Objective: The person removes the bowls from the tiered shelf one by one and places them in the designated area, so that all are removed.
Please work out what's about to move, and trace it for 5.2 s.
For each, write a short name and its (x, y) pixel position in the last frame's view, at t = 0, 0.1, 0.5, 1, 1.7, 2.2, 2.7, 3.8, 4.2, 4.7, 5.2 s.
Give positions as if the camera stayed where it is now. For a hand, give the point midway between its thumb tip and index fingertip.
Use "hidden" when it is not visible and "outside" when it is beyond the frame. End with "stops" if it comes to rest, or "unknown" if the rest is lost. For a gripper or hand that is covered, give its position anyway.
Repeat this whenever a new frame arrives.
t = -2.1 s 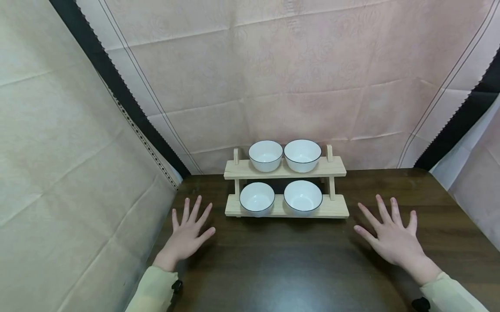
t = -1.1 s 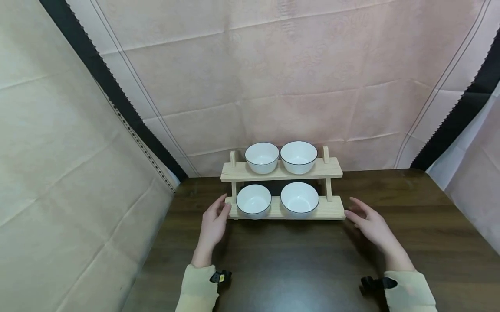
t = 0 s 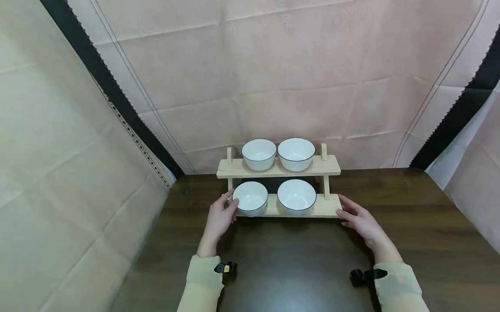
white bowl with dark rim: (251, 198) (250, 199) (250, 199) (250, 199) (251, 199) (250, 201) (250, 200) (267, 227) (281, 235) (310, 243) (327, 239)
left hand: (235, 194) (234, 194) (235, 194) (235, 195) (234, 196) (233, 197) (234, 196) (256, 211) (270, 220) (296, 227) (310, 225)

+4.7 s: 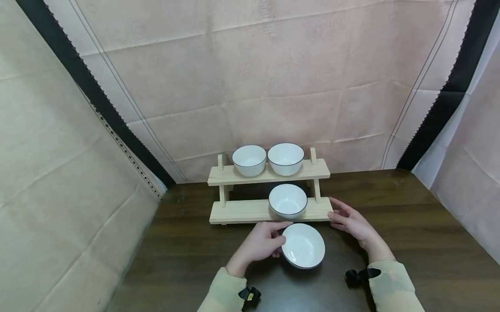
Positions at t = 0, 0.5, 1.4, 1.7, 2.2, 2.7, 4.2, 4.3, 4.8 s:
white bowl with dark rim: (303, 246) (319, 242) (325, 244) stops
left hand: (288, 231) (303, 228) (309, 231) (310, 231) (310, 231) (308, 231) (305, 222) (303, 220) (288, 206)

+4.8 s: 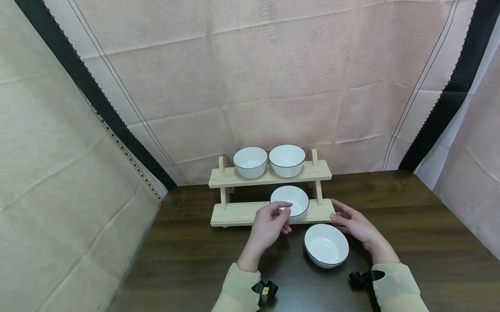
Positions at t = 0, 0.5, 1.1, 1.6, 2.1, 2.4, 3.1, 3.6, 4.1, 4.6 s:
left hand: (290, 208) (278, 198) (275, 199) (274, 199) (274, 200) (275, 198) (273, 199) stops

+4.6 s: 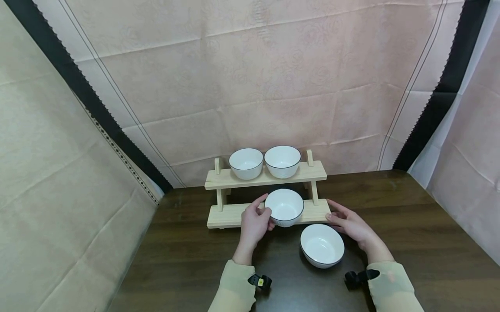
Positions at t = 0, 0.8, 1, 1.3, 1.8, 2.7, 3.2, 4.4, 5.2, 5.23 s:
white bowl with dark rim: (284, 207) (282, 208) (282, 208) (281, 207) (280, 207) (279, 206) (282, 206) (278, 238) (278, 246) (278, 246)
left hand: (267, 201) (265, 202) (265, 202) (265, 202) (264, 202) (263, 202) (265, 201) (265, 223) (266, 231) (266, 231)

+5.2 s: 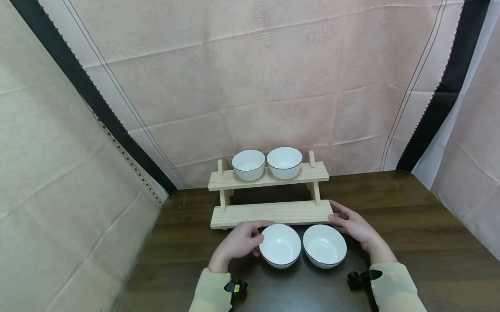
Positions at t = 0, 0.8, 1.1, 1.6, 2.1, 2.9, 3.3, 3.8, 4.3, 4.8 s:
left hand: (268, 231) (268, 233) (268, 233) (269, 234) (269, 234) (270, 233) (267, 231) (260, 217) (257, 209) (250, 194)

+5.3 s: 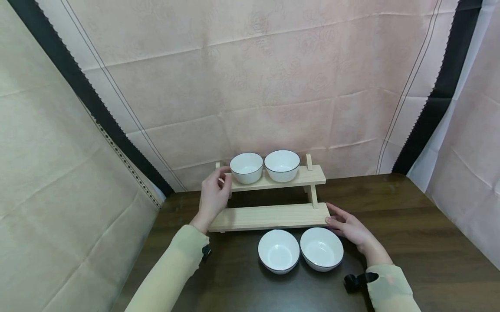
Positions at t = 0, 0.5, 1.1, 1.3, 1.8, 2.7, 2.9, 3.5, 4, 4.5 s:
left hand: (228, 172) (224, 161) (230, 163) (231, 165) (231, 165) (229, 167) (228, 168) (225, 171) stops

